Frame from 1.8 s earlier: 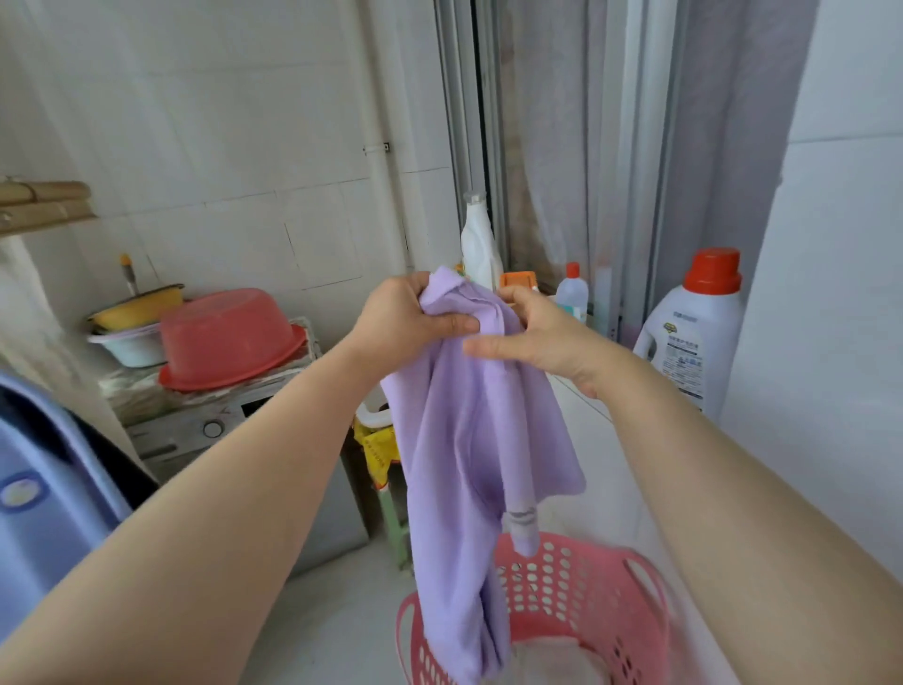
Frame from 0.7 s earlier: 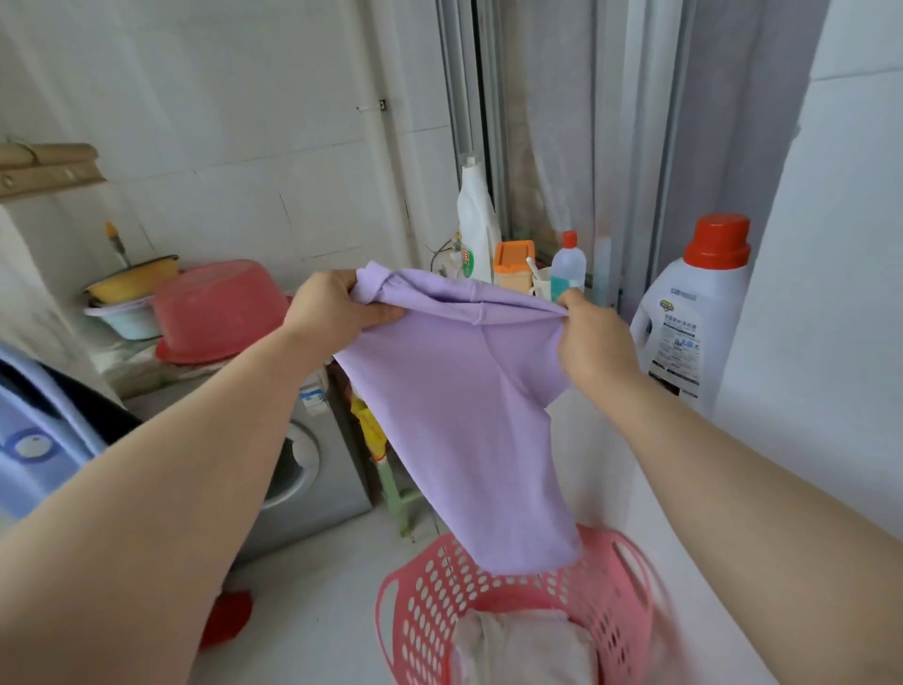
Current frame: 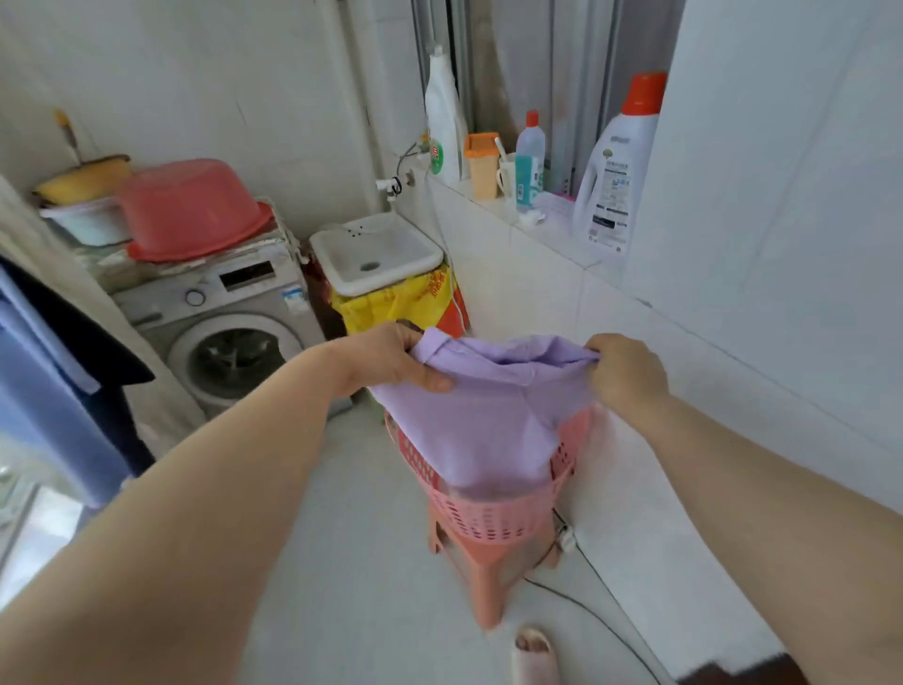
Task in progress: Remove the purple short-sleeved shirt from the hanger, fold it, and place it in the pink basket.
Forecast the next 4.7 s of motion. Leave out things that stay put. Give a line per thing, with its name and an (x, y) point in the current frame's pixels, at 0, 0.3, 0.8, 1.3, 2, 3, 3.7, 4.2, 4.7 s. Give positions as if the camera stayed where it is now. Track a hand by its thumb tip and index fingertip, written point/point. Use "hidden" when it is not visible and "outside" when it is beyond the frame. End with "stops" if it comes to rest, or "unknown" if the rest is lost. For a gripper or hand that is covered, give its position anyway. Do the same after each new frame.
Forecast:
purple short-sleeved shirt: (487, 403) (514, 508) (456, 496) (509, 503) (497, 478) (422, 353) (307, 304) (361, 329) (404, 332)
left hand: (455, 397)/(446, 377) (472, 613)/(464, 590) (451, 542)/(470, 529) (486, 477)/(481, 501) (503, 495)/(476, 459) (416, 252)/(397, 235) (246, 167)/(219, 162) (239, 213)/(233, 233) (322, 255)/(336, 283)
right hand: (600, 366)/(586, 366) (619, 487)/(617, 493) (513, 591)/(505, 586) (528, 476)/(515, 460) (531, 451)/(513, 429) (393, 237)/(409, 210) (380, 333)/(391, 332) (406, 298)/(402, 309) (382, 297)/(388, 285)

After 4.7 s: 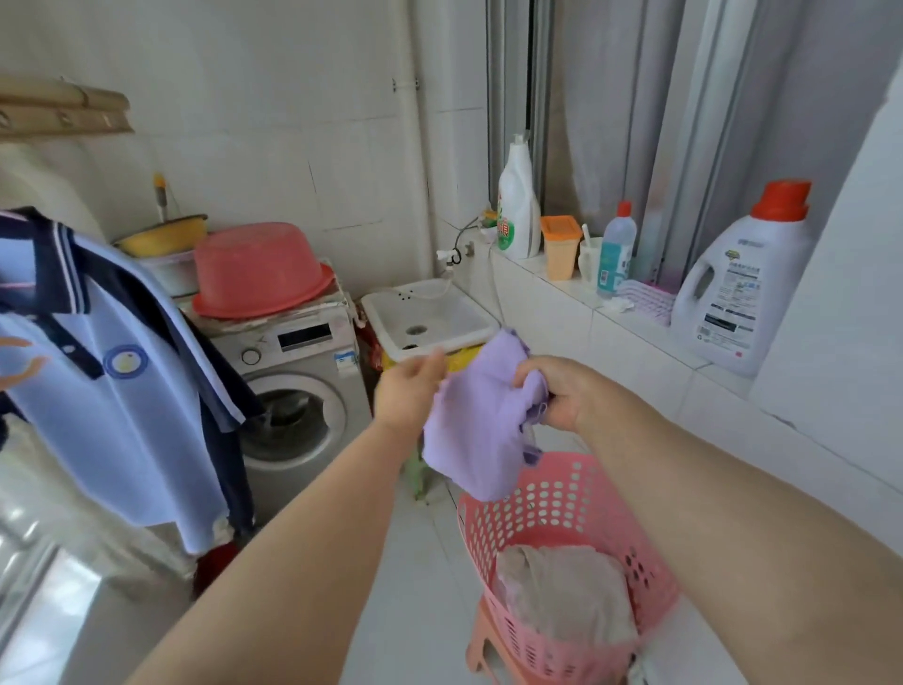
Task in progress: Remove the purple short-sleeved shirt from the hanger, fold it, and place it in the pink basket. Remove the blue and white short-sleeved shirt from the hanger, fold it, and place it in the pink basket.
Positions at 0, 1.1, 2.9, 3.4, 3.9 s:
purple short-sleeved shirt: (483, 417) (546, 522) (543, 633) stops
light blue and navy polo shirt: (120, 381) (120, 381) (120, 381) (120, 381) (83, 351)
left hand: (445, 348)/(452, 377) (503, 470)/(503, 449) unknown
right hand: (511, 401)/(519, 387) (589, 478)/(580, 475) (514, 505)/(507, 503) (360, 490)/(353, 486) (181, 281)/(178, 297)

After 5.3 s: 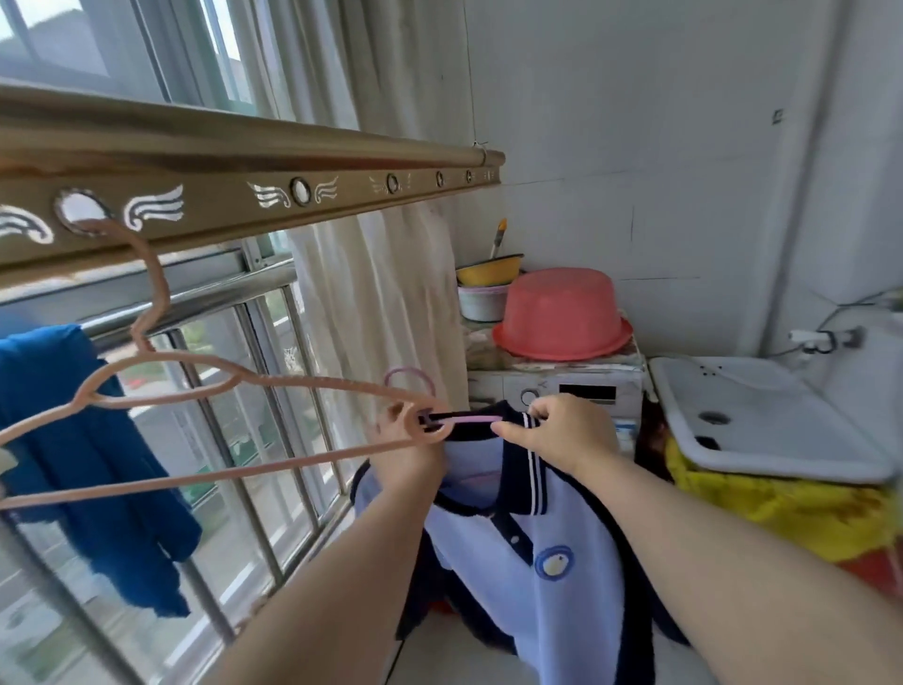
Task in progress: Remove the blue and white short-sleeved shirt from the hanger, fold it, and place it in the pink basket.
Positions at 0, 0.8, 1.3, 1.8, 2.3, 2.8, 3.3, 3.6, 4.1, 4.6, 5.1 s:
light blue and navy polo shirt: (522, 565) (584, 648) outside outside outside outside outside outside outside outside outside
pink-purple plastic hanger: (444, 418) (690, 597) (771, 633) outside (367, 633) outside hidden hidden hidden hidden hidden
left hand: (438, 424)/(426, 411) (531, 535)/(547, 523) (556, 583)/(539, 580) (500, 618)/(515, 607) (337, 498)/(344, 482) (274, 648)/(211, 597) outside outside outside unknown
right hand: (493, 420)/(556, 426) (760, 550)/(752, 533) outside/(769, 663) outside (562, 668)/(557, 662) outside outside outside unknown

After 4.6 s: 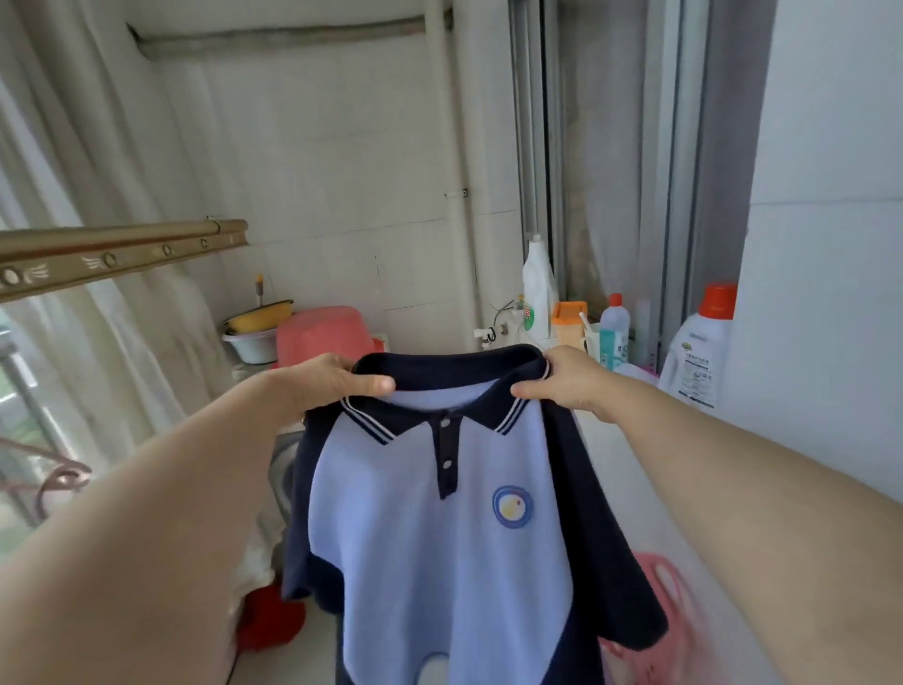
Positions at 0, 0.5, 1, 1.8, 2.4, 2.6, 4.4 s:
light blue and navy polo shirt: (459, 530) (469, 519) (478, 534) (494, 532) (461, 517) (466, 523) (506, 452)
left hand: (405, 393)/(388, 393) (380, 388)/(377, 382) (482, 360)/(480, 358) (479, 375)/(460, 357) (443, 333)/(449, 308) (458, 339)/(462, 311) (429, 316)/(408, 306)
right hand: (509, 389)/(511, 380) (533, 395)/(528, 376) (488, 338)/(482, 354) (496, 386)/(482, 362) (515, 448)/(525, 451) (471, 440)/(507, 428) (650, 366)/(638, 363)

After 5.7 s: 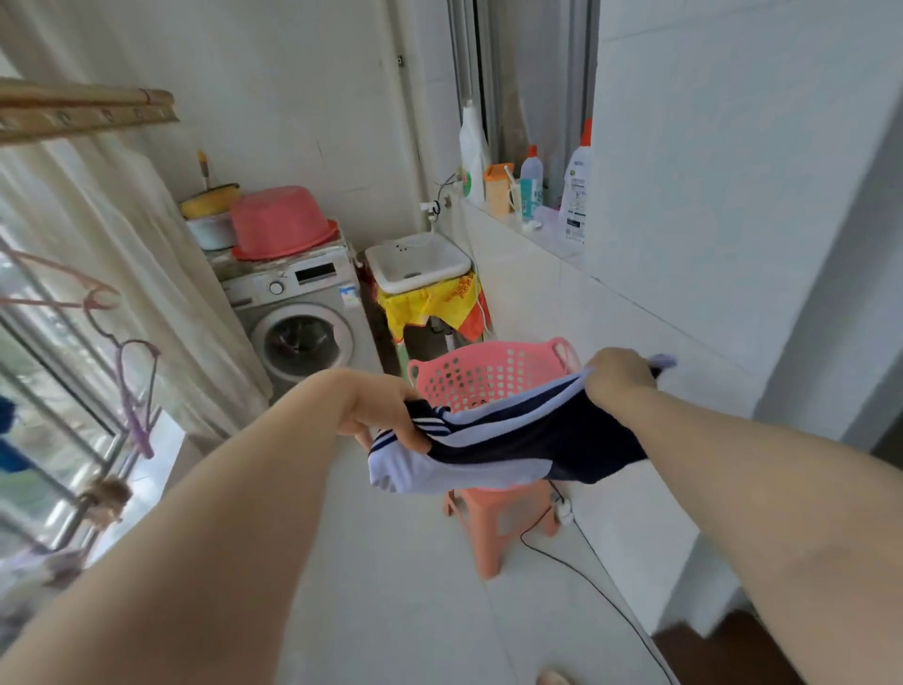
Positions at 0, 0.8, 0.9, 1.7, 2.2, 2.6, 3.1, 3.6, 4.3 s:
light blue and navy polo shirt: (508, 441) (446, 462) (438, 443) (441, 209) (500, 320) (514, 425) (473, 432) (490, 407) (497, 420)
left hand: (419, 456)/(436, 439) (435, 342)/(444, 341) (430, 330)/(443, 326) (370, 99)/(361, 87) (444, 309)/(444, 302) (465, 451)/(467, 441) (442, 442)/(458, 431) (459, 385)/(433, 418) (456, 413)/(459, 406)
right hand: (606, 379)/(598, 381) (481, 443)/(457, 412) (494, 400)/(450, 365) (530, 173)/(531, 178) (588, 290)/(586, 294) (576, 376)/(580, 372) (537, 471)/(512, 433) (512, 389)/(514, 403) (533, 387)/(532, 384)

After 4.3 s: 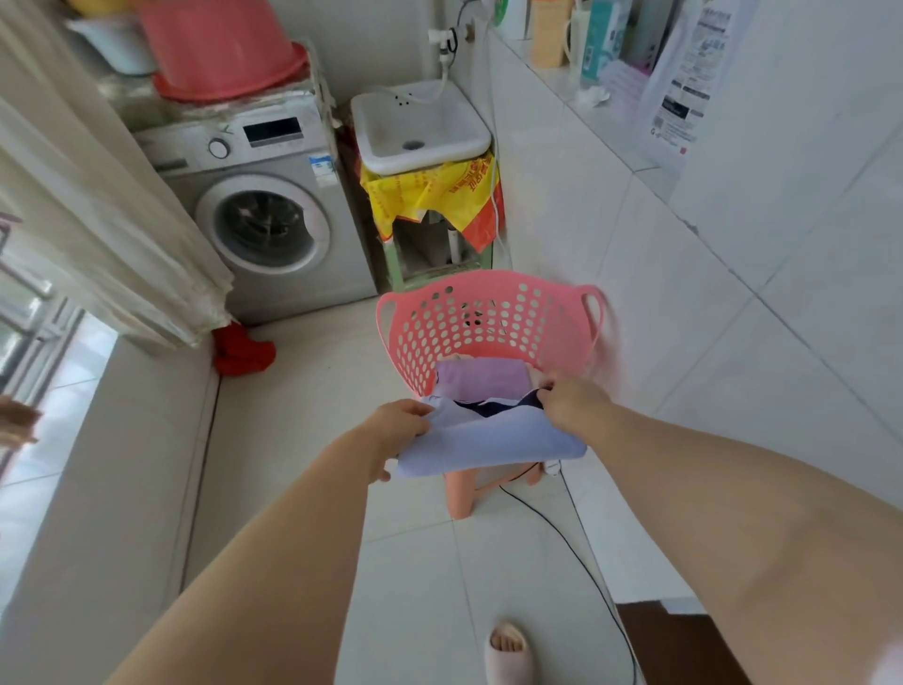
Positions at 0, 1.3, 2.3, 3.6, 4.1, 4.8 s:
light blue and navy polo shirt: (487, 435) (428, 236) (325, 67) (452, 147) (430, 130) (480, 275)
left hand: (425, 427)/(433, 405) (400, 127)/(363, 93) outside (409, 47)/(412, 83) (276, 60)/(362, 103) (419, 232)/(412, 230)
right hand: (549, 391)/(547, 378) (416, 137)/(422, 95) (433, 152)/(442, 146) (465, 116)/(467, 104) (525, 127)/(519, 115) (511, 271)/(527, 263)

